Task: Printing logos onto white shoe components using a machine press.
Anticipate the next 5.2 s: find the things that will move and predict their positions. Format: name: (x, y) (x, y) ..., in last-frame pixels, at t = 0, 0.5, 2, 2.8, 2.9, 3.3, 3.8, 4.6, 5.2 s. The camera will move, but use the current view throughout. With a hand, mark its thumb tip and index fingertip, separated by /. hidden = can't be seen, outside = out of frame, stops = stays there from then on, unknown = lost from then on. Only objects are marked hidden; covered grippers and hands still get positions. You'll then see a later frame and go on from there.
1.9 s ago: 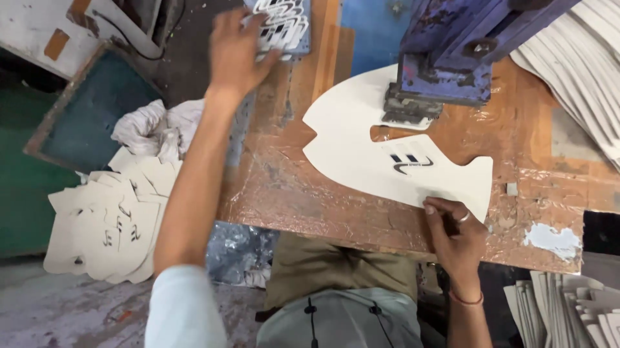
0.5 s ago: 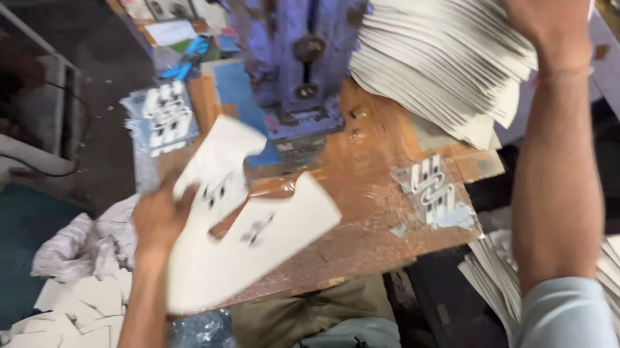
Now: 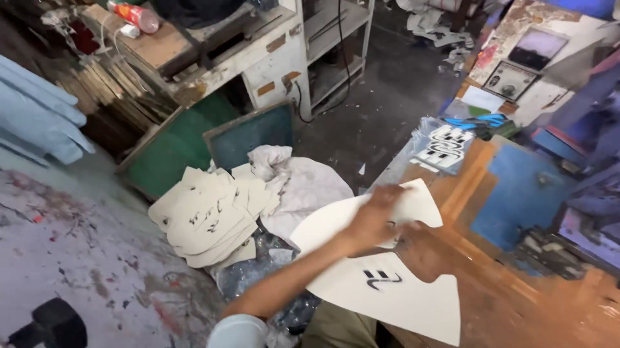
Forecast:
white shoe upper: (373, 259) (375, 244) (375, 244) (375, 244) (375, 244) (375, 244) (375, 244) (424, 275) (413, 258)
white shoe upper: hidden (501, 347) (469, 264) stops
clear logo transfer sheet: (394, 202) (361, 206) (361, 206) (361, 206) (361, 206) (361, 206) (361, 206) (412, 250) outside
clear logo transfer sheet: hidden hidden outside (498, 245) (497, 245) (499, 247) (502, 247) (510, 254) (510, 254)
left hand: (412, 224)/(410, 195) (501, 305)/(504, 282) (462, 274)/(477, 244) (467, 268)/(477, 230) (468, 269)/(481, 230) (470, 270)/(481, 230) (472, 270)/(482, 229) (424, 233)/(424, 207) (426, 227)/(429, 220)

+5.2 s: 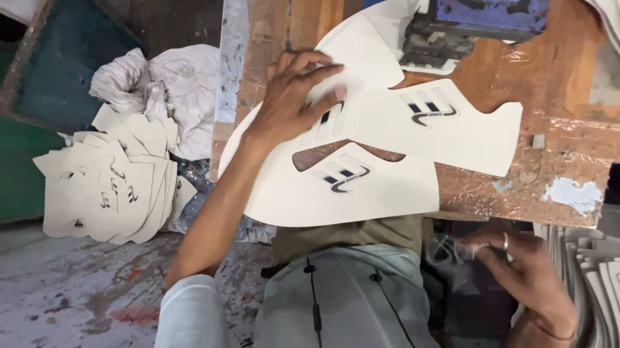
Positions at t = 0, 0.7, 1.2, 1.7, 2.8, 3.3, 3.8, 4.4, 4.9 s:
white shoe upper: (320, 155) (125, 165) stops
white shoe upper: (421, 102) (421, 102) (421, 102) (421, 102) (281, 143) (267, 144) (250, 146) stops
white shoe upper: hidden hidden hidden hidden hidden hidden (465, 159) (454, 109) (447, 105)
clear logo transfer sheet: (428, 60) (428, 60) (428, 60) (428, 60) (274, 93) (280, 91) (286, 88) stops
left hand: (337, 90)/(339, 77) (183, 54)/(136, 7) outside outside (239, 91)/(225, 85) (301, 105)/(271, 55) (364, 67)/(374, 53) (381, 99)/(370, 18) (380, 82)/(360, 24)
right hand: (467, 255)/(460, 252) (453, 181)/(454, 167) (462, 163)/(468, 158) (465, 162)/(469, 157) unknown

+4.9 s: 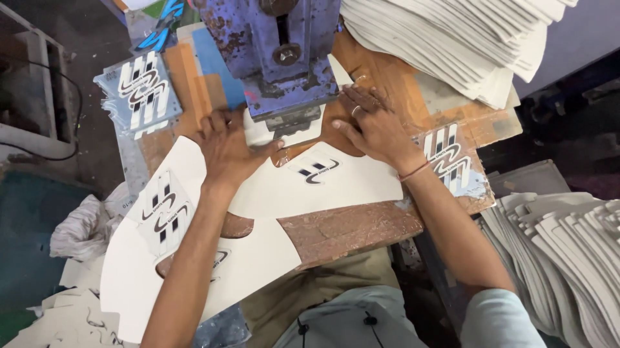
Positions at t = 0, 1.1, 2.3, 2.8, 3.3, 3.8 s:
white shoe upper: (184, 251) (184, 251) (184, 251) (187, 236) (232, 231) (237, 234)
white shoe upper: (300, 164) (271, 179) stops
clear logo transfer sheet: (163, 213) (163, 213) (163, 213) (161, 199) (161, 240) (174, 271)
clear logo transfer sheet: (446, 159) (295, 134) (296, 125) stops
left hand: (281, 145)/(245, 108) (293, 174)/(266, 137) (293, 167)/(271, 132) (193, 163)/(156, 140) (195, 204)/(173, 196) (227, 257)/(226, 262)
right hand: (338, 125)/(345, 94) (327, 131)/(327, 110) (326, 119)/(326, 107) (354, 147)/(355, 136) (265, 200)/(259, 186) (253, 179)/(229, 153)

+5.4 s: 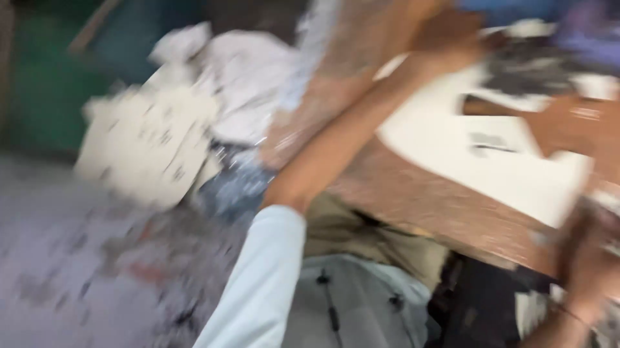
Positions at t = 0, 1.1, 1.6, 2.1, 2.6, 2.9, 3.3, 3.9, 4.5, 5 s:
white shoe upper: (470, 130) (283, 148) (270, 154) stops
white shoe upper: hidden hidden (453, 169) (460, 146) (454, 126) (446, 106) stops
clear logo transfer sheet: hidden outside outside outside outside outside (567, 141) (457, 91) (474, 60) (470, 68)
clear logo transfer sheet: hidden (290, 100) (278, 107) stops
left hand: (480, 42)/(467, 32) (312, 109)/(298, 58) (382, 62)/(392, 58) (410, 139)/(411, 67) (407, 105)/(396, 59) (403, 136)/(409, 102) (396, 135)/(408, 98) (401, 138)/(405, 99) (412, 122)/(412, 75) (410, 122)/(409, 76)

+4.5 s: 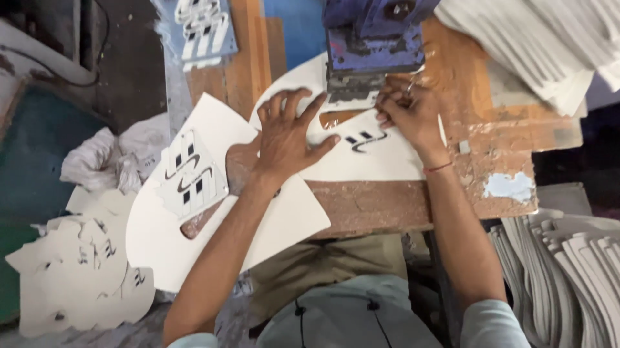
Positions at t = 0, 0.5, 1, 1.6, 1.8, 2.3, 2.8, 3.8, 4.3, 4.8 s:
white shoe upper: (208, 213) (208, 213) (208, 213) (221, 194) (262, 196) (275, 193) (264, 198) (88, 266) stops
white shoe upper: (339, 133) (339, 133) (339, 133) (339, 133) (339, 133) (339, 133) (339, 133) (376, 114) (279, 172) (238, 183)
clear logo transfer sheet: (351, 97) (353, 101) (361, 102) (335, 116) (335, 116) (335, 116) (335, 116) (274, 130) (259, 134) (229, 158)
clear logo transfer sheet: (189, 176) (189, 176) (189, 176) (187, 165) (242, 178) (262, 166) (312, 211) (456, 189) (521, 178) (521, 178)
left hand: (339, 143)/(323, 100) (337, 143)/(321, 101) (339, 144)/(324, 102) (187, 156)/(157, 135) (238, 158)/(215, 142) (256, 178)/(251, 176) (314, 229)/(311, 210) (304, 63)/(289, 37) (239, 135)/(217, 116) (249, 171)/(217, 131)
right hand: (382, 102)/(381, 88) (383, 100)/(383, 84) (384, 100)/(383, 83) (421, 159)/(420, 149) (346, 183)/(350, 167) (295, 138)/(279, 106) (330, 236)/(322, 216) (478, 158)/(480, 160) (580, 131)/(591, 124) unknown

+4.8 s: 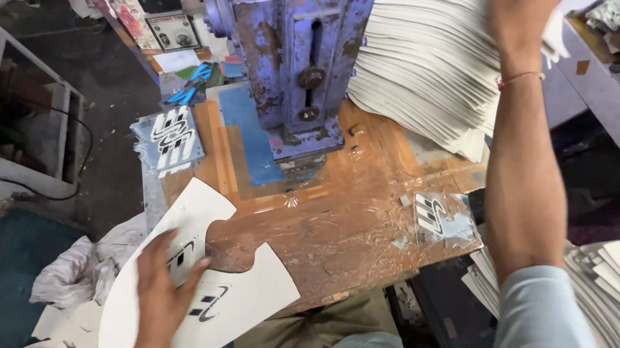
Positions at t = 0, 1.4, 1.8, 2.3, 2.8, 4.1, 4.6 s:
white shoe upper: (194, 276) (170, 298) stops
clear logo transfer sheet: (181, 253) (158, 256) stops
clear logo transfer sheet: (441, 217) (441, 217) (423, 223) (282, 245) (276, 219) (292, 182) (294, 177)
left hand: (204, 262)/(170, 232) (272, 197)/(243, 162) (278, 218)/(269, 191) (274, 235)/(273, 199) (281, 226)/(271, 197) (284, 221)/(266, 189) (264, 221)/(248, 187)

